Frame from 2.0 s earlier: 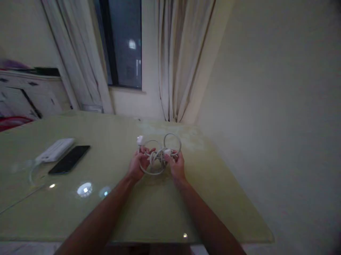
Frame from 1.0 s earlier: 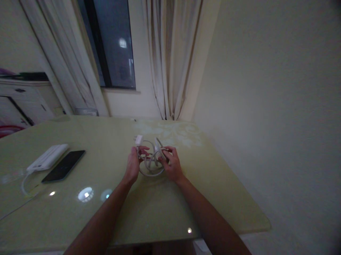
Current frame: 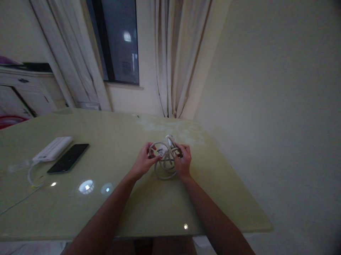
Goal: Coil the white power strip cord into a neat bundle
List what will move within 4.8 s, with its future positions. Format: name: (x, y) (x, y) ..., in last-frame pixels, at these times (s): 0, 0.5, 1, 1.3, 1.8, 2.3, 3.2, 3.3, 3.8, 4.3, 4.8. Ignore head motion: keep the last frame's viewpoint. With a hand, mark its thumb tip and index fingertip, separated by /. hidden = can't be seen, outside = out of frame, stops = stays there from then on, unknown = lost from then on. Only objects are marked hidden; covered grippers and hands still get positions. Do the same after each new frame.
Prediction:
white power strip with cord: (166, 156) (168, 154) (162, 154) (161, 155) (159, 153) (160, 159) (157, 158) (154, 157) (155, 159) (156, 150) (152, 148)
left hand: (162, 157)/(156, 150) (164, 159)/(164, 146) (150, 147)/(147, 141) (143, 144)/(140, 141) (126, 138)/(120, 135) (143, 148)/(147, 143) (135, 138)/(135, 144) (125, 135)/(124, 142) (131, 139)/(134, 141) unknown
right hand: (175, 153)/(174, 144) (173, 151)/(174, 144) (167, 155)/(166, 148) (166, 157)/(165, 149) (163, 158)/(163, 152) (165, 158)/(165, 150) (162, 162)/(160, 165) (159, 165)/(157, 167) (170, 149)/(167, 156) (167, 150)/(167, 143) (174, 147)/(172, 146)

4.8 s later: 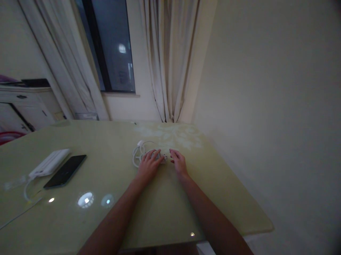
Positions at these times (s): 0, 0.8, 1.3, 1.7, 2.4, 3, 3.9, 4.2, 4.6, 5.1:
white power strip with cord: (148, 154) (112, 151) (112, 151) (112, 151) (112, 151) (112, 151) (112, 151) (112, 151) (112, 149) (152, 153)
left hand: (159, 164)/(165, 159) (161, 167)/(167, 162) (159, 166)/(165, 162) (159, 166)/(165, 163) (160, 167)/(165, 163) (159, 168)/(164, 164) (159, 168)/(165, 164) (153, 162)/(158, 155) (122, 156)/(113, 152) (148, 160)/(149, 162)
right hand: (171, 152)/(169, 150) (162, 168)/(156, 166) (162, 168)/(156, 167) (161, 167)/(155, 167) (161, 167)/(155, 167) (160, 167)/(155, 167) (161, 168)/(155, 168) (163, 167)/(156, 165) (165, 166)/(158, 163) (163, 159)/(164, 152)

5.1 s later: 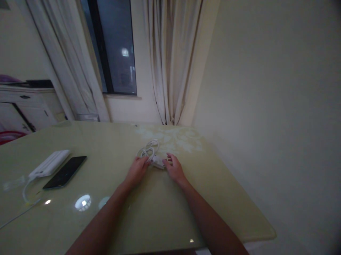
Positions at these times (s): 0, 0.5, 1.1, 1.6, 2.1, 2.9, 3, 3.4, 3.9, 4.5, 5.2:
white power strip with cord: (152, 155) (161, 155) (162, 155) (163, 156) (157, 156) (148, 155) (147, 155) (153, 155) (155, 153) (156, 152) (156, 165)
left hand: (148, 162)/(150, 164) (149, 156)/(149, 158) (159, 164)/(156, 162) (162, 171)/(159, 161) (157, 165)/(149, 154) (107, 154)/(119, 153) (110, 152)/(118, 150) (104, 150)/(113, 151) (125, 151)/(104, 149) (114, 149)/(115, 149) (129, 151)/(127, 149)
right hand: (163, 162)/(165, 155) (160, 165)/(164, 155) (162, 163)/(168, 152) (171, 152)/(170, 158) (162, 160)/(164, 153) (160, 164)/(159, 163) (156, 168)/(154, 163) (172, 154)/(169, 151) (178, 151)/(176, 151) (183, 150)/(183, 157) (179, 153)/(179, 149)

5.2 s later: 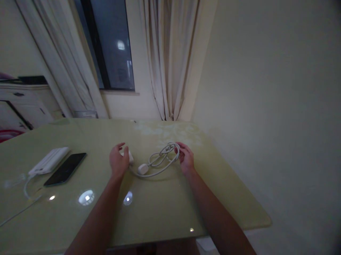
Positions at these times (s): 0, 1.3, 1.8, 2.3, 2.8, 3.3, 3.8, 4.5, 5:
white power strip with cord: (156, 160) (142, 151) (158, 153) (156, 152) (153, 151) (155, 152) (159, 152) (165, 160) (167, 159)
left hand: (129, 147)/(127, 145) (159, 158)/(160, 156) (141, 152)/(143, 149) (146, 153)/(146, 154) (135, 147)/(134, 143) (138, 152)/(140, 149) (141, 152)/(140, 147) (134, 147)/(135, 146) (148, 158)/(145, 151)
right hand: (179, 148)/(179, 144) (167, 155)/(166, 146) (182, 151)/(180, 148) (156, 165)/(159, 167) (168, 154)/(169, 162) (178, 146)/(175, 155) (190, 143)/(186, 152) (207, 144)/(202, 152) (206, 147)/(199, 151)

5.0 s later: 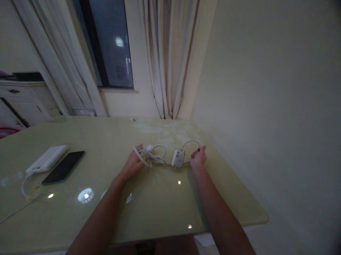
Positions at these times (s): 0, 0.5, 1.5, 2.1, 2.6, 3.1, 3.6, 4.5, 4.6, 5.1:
white power strip with cord: (167, 157) (165, 155) (163, 149) (163, 148) (163, 148) (163, 149) (162, 149) (166, 155) stops
left hand: (148, 156)/(144, 149) (151, 165)/(152, 160) (127, 144)/(129, 145) (119, 152)/(113, 148) (124, 148)/(122, 143) (125, 148)/(118, 141) (129, 142)/(130, 137) (136, 147)/(137, 148) (137, 148)/(139, 149) (148, 155)/(148, 149)
right hand: (206, 145)/(199, 150) (201, 145)/(198, 151) (162, 154)/(163, 150) (159, 159)/(162, 149) (161, 156)/(163, 154) (158, 162)/(161, 158) (160, 161)/(160, 159) (175, 151)/(175, 156) (175, 151)/(176, 155) (172, 152)/(175, 158)

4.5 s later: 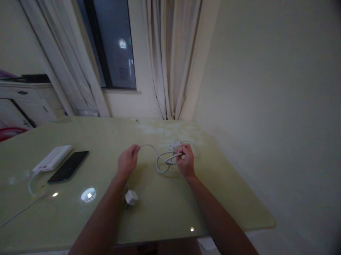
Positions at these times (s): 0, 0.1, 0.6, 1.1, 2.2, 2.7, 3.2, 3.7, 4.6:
white power strip with cord: (168, 156) (169, 155) (169, 156) (165, 153) (172, 153) (162, 155) (168, 151) (173, 148) (171, 149)
left hand: (139, 147)/(140, 149) (140, 148)/(141, 150) (151, 156)/(151, 150) (141, 147)/(143, 151) (162, 160)/(164, 159) (152, 153)/(151, 157) (151, 153)/(152, 156) (154, 155)/(154, 155) (147, 151)/(146, 147)
right hand: (177, 151)/(178, 156) (178, 152)/(179, 156) (175, 153)/(178, 159) (164, 160)/(167, 158) (164, 158)/(164, 156) (172, 148)/(171, 148) (196, 141)/(194, 143) (155, 163)/(149, 158) (183, 145)/(184, 144)

